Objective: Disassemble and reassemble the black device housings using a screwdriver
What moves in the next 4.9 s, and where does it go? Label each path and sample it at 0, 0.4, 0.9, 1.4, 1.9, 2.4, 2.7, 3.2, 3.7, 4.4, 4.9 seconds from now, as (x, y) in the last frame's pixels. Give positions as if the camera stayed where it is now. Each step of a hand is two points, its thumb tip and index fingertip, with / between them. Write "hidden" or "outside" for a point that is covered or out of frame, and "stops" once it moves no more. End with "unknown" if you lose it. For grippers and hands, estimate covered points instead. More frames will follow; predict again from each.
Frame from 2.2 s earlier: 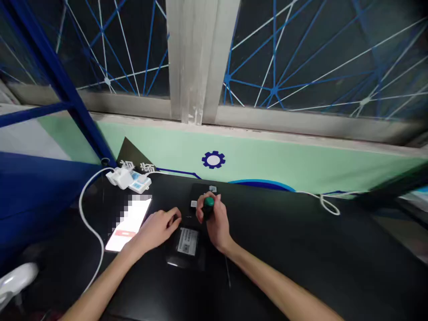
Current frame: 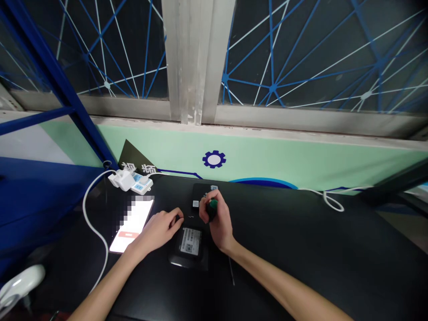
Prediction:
right hand: (221, 197)/(207, 207) (223, 192)/(206, 207) (218, 194)/(204, 208) (219, 195)/(209, 210) (219, 191)/(206, 208) (211, 197)/(210, 208) (216, 192)/(207, 204) (222, 189)/(209, 206) (215, 193)/(207, 209) (216, 194)/(204, 206) (219, 193)/(208, 205)

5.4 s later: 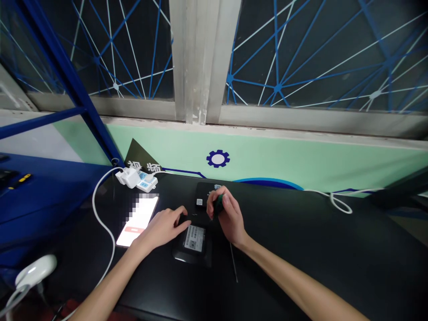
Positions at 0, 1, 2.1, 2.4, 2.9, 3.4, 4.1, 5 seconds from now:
right hand: (222, 193)/(216, 202) (217, 198)/(217, 200) (215, 203)/(211, 204) (211, 207)/(212, 203) (216, 198)/(209, 200) (213, 201)/(210, 201) (220, 192)/(218, 205) (210, 212)/(213, 206)

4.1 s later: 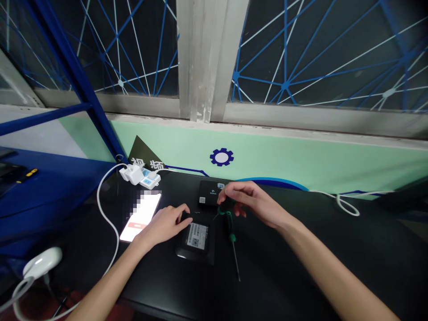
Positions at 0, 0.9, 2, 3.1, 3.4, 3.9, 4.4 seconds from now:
right hand: (224, 191)/(222, 203) (214, 210)/(216, 204) (217, 209)/(218, 205) (220, 200)/(214, 202) (215, 206)/(217, 202) (217, 205)/(218, 203) (218, 202)/(216, 200)

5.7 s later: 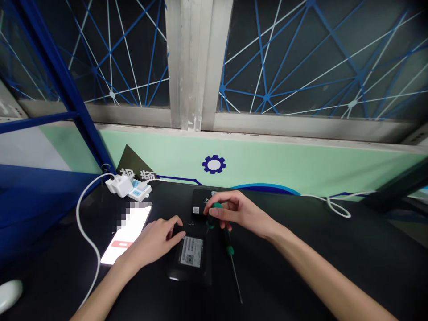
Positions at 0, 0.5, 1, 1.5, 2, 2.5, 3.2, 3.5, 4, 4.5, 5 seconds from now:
green and black screwdriver: (211, 222) (210, 220) (214, 219) (214, 214) (206, 214) (206, 214) (208, 214) (216, 210) (225, 232) (220, 244) (219, 248)
left hand: (184, 232)/(182, 230) (184, 232)/(182, 229) (184, 232)/(182, 229) (184, 232)/(182, 229) (186, 234)/(189, 222) (187, 234)/(187, 226) (186, 234)/(184, 230) stops
right hand: (207, 213)/(206, 212) (210, 207)/(205, 208) (216, 203)/(209, 204) (219, 197)/(213, 198) (212, 203)/(210, 205) (212, 203)/(209, 206) (215, 203)/(212, 206) (223, 186)/(220, 194) (213, 198)/(218, 209) (209, 212)/(217, 219) (210, 218)/(215, 220)

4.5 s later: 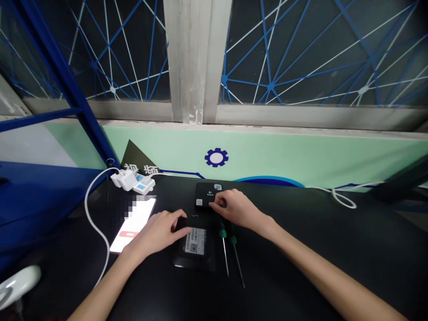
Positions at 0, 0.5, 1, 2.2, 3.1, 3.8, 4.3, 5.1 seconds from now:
green and black screwdriver: (233, 241) (233, 241) (233, 241) (222, 203) (220, 204) (221, 206) (222, 204) (219, 207)
left hand: (191, 227)/(187, 221) (191, 228)/(187, 221) (191, 228)/(186, 221) (189, 227)/(190, 220) (195, 228)/(196, 219) (195, 229)/(198, 222) stops
right hand: (212, 204)/(220, 211) (213, 210)/(218, 212) (227, 205)/(233, 208) (219, 184)/(223, 182) (216, 184)/(225, 183) (221, 189)/(222, 184) (222, 188)/(225, 185) (218, 191)/(221, 177)

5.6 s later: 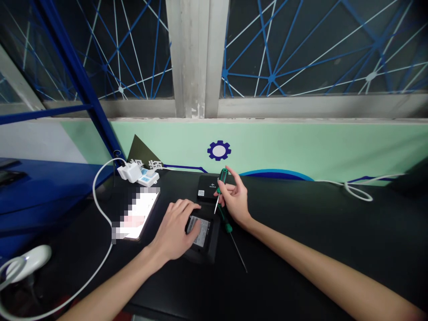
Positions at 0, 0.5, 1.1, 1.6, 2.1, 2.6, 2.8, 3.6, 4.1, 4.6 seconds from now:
green and black screwdriver: (219, 190) (225, 183) (238, 211) (242, 221) (239, 228) stops
black housing cover with white label: (200, 234) (200, 234) (200, 234) (200, 234) (200, 234) (197, 231) (197, 231) (212, 189) stops
left hand: (197, 218)/(203, 212) (197, 218)/(201, 213) (197, 217)/(199, 212) (191, 198)/(187, 207) (186, 200)/(183, 211) (178, 204)/(178, 213) (179, 204)/(178, 213) (182, 205)/(178, 218) (181, 209)/(177, 217) (180, 210)/(175, 217)
right hand: (218, 181)/(224, 166) (227, 174)/(235, 162) (226, 204)/(222, 193) (231, 216)/(227, 201) (230, 213)/(227, 204) (204, 263)/(198, 214) (205, 267)/(197, 215) (214, 204)/(223, 191) (213, 203)/(218, 196) (212, 231)/(211, 228)

